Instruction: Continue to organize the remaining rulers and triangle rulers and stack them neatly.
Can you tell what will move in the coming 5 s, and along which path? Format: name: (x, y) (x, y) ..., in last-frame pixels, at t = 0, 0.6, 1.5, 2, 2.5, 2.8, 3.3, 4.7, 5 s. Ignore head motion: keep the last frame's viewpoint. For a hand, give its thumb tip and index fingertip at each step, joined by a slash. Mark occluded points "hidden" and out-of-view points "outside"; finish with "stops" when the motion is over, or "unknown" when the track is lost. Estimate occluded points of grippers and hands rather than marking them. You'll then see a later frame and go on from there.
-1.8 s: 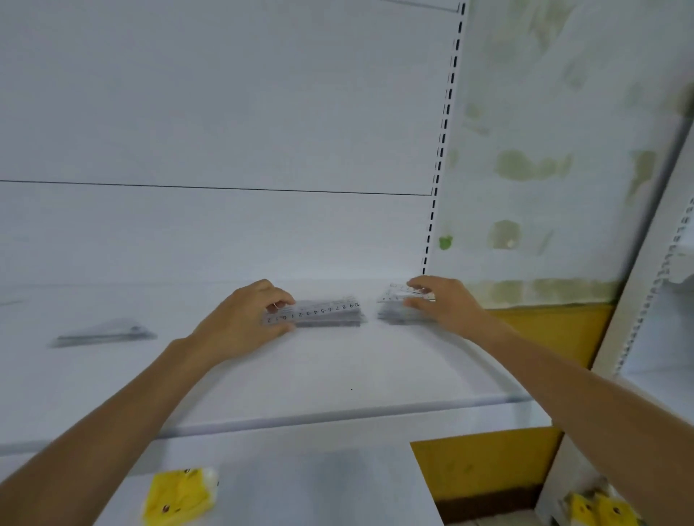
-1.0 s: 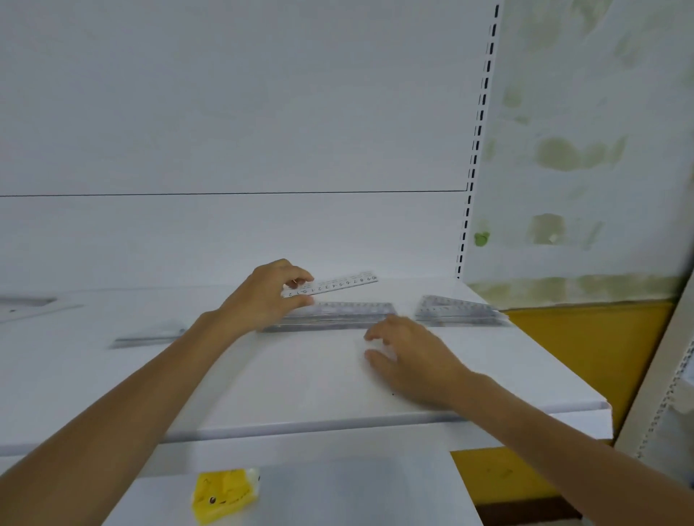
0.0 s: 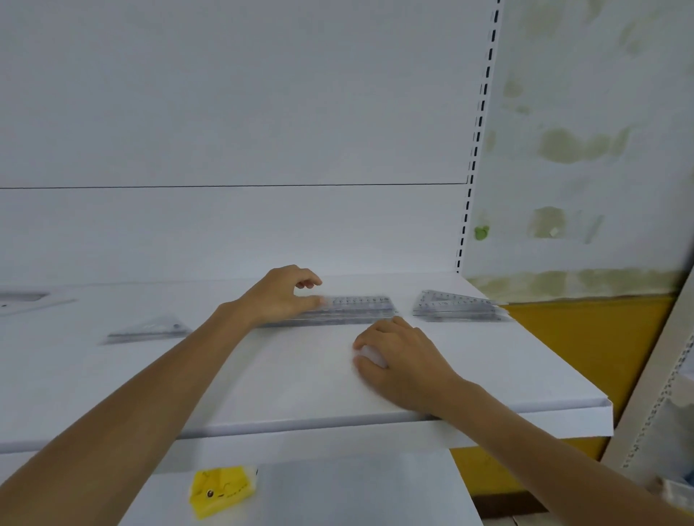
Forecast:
clear straight ruler: hidden hidden (8, 293) (8, 293) (13, 294) (1, 279) (3, 285) (256, 341) (348, 307)
clear triangle ruler: hidden hidden hidden outside outside outside outside (131, 345) (236, 335)
left hand: (325, 297)/(322, 281) outside outside outside outside outside outside (129, 367)/(164, 309) (239, 353)/(249, 305)
right hand: (353, 351)/(350, 340) (52, 285)/(61, 273) outside outside outside outside outside (235, 361)/(261, 330) (351, 331)/(364, 307)

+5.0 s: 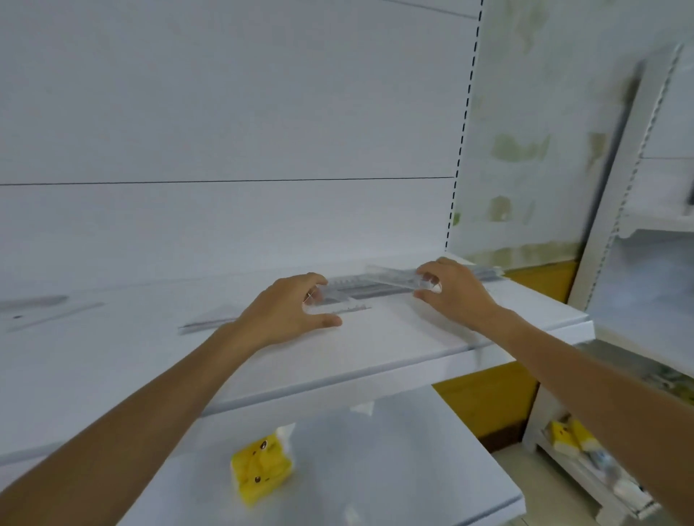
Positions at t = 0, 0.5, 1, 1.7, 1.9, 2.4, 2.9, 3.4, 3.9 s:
clear straight ruler: (403, 275) (355, 268) (357, 275) (369, 276) stops
clear triangle ruler: (336, 303) (274, 307) (257, 308) (229, 310) (236, 304) (235, 311) (229, 314) stops
left hand: (343, 317)/(329, 280) (287, 322)/(262, 289) (271, 322)/(247, 284) (235, 319)/(224, 286) (246, 314)/(234, 285) (235, 310)/(227, 297) (214, 290)/(212, 275) outside outside
right hand: (415, 292)/(419, 274) (366, 281)/(360, 263) (365, 286)/(356, 271) (263, 347)/(263, 334) (263, 347)/(258, 333) (259, 347)/(258, 331) (255, 335)/(258, 330) (2, 337)/(14, 323) outside

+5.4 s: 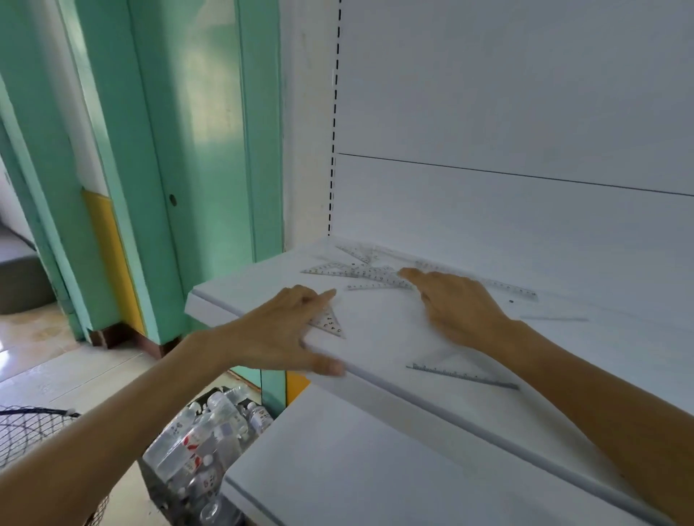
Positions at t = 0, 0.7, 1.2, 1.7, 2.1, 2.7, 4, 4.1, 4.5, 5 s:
clear triangle ruler with bold numbers: (324, 319) (423, 311) outside outside outside outside outside outside stops
clear triangle ruler with faint markings: (418, 291) (516, 291) outside outside outside outside hidden hidden hidden hidden
clear triangle ruler with dark scale edge: (461, 368) (461, 368) (461, 368) (461, 368) (461, 368) (461, 368) (461, 368) (461, 368) (435, 355) (403, 341)
left hand: (341, 377)/(339, 292) (430, 311)/(461, 269) outside outside outside outside outside outside (565, 359)/(557, 335) (405, 325)/(399, 315)
right hand: (428, 283)/(396, 261) (522, 297)/(505, 267) outside outside outside outside outside outside outside (483, 321)/(467, 294)

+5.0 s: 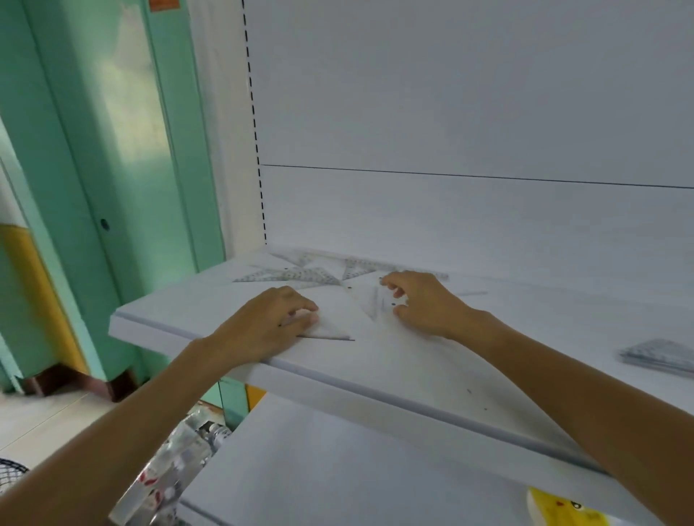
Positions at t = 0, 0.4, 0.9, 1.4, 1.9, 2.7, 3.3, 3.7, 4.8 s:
clear triangle ruler with dark scale edge: (320, 329) (313, 348) (245, 299) (361, 303) (613, 333) outside outside outside (646, 321)
clear narrow triangle ruler with black dot: (367, 300) (352, 311) (346, 359) (448, 346) outside outside outside outside outside
left hand: (321, 314)/(320, 308) (303, 377)/(305, 328) (232, 300)/(253, 247) (371, 296)/(384, 272) (640, 337)/(625, 324) outside outside outside (681, 342)/(642, 295)
right hand: (393, 303)/(380, 282) (365, 312)/(344, 297) (327, 374)/(351, 360) (446, 353)/(428, 326) outside outside outside outside outside

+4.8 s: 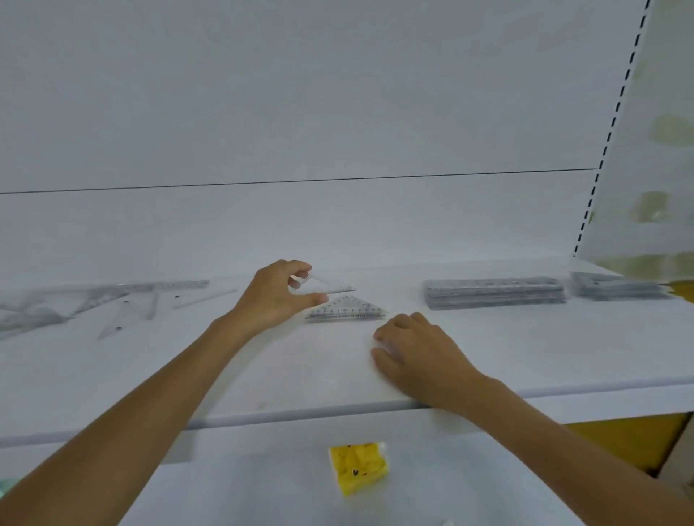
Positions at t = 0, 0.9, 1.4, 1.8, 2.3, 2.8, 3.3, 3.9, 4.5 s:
clear triangle ruler with dark scale edge: (320, 285) (353, 303) (350, 304) stops
clear narrow triangle ruler with black dot: (143, 304) (143, 304) (143, 304) (143, 304) (143, 304) (129, 306) (123, 287) (76, 301) (76, 328)
clear triangle ruler with black dot: (117, 324) (117, 324) (117, 324) (117, 324) (117, 324) (117, 324) (106, 334) (54, 378) (15, 420)
left hand: (327, 296)/(314, 266) (360, 312)/(346, 278) (339, 316)/(330, 292) (325, 295)/(318, 281) (117, 306)/(126, 301) (71, 314)/(79, 306) (96, 342)/(109, 331) (31, 406)/(97, 340) outside/(53, 391)
right hand: (373, 340)/(374, 331) (375, 337)/(373, 329) (374, 340)/(375, 329) (371, 332)/(365, 326) (227, 289)/(227, 284) (135, 308)/(152, 301) (153, 295)/(155, 298) (99, 302)/(119, 311) (93, 324)/(131, 315)

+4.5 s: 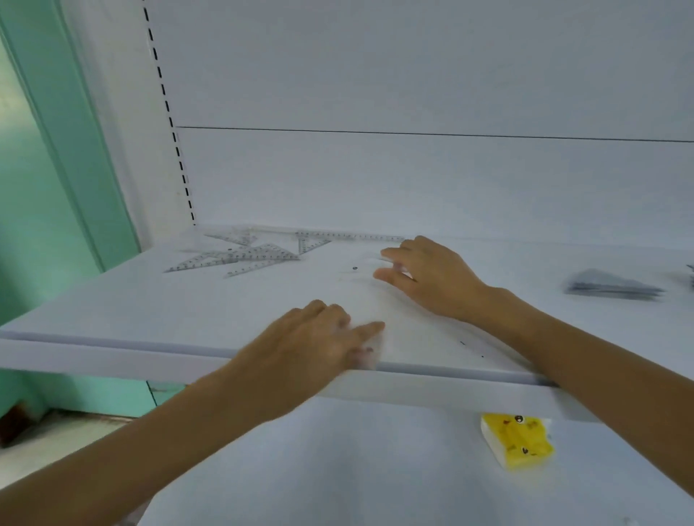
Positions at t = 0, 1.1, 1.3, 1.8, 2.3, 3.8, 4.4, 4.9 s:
clear narrow triangle ruler with black dot: (369, 267) outside outside outside outside outside outside hidden
clear triangle ruler with black dot: (367, 347) outside outside outside outside (648, 279) (641, 282) (625, 279)
left hand: (372, 341)/(377, 325) outside outside outside outside (646, 281)/(612, 250) (642, 287)/(606, 265) (561, 254)/(559, 242)
right hand: (376, 265)/(388, 261) outside outside outside outside outside outside/(663, 317) (677, 331)/(674, 332)

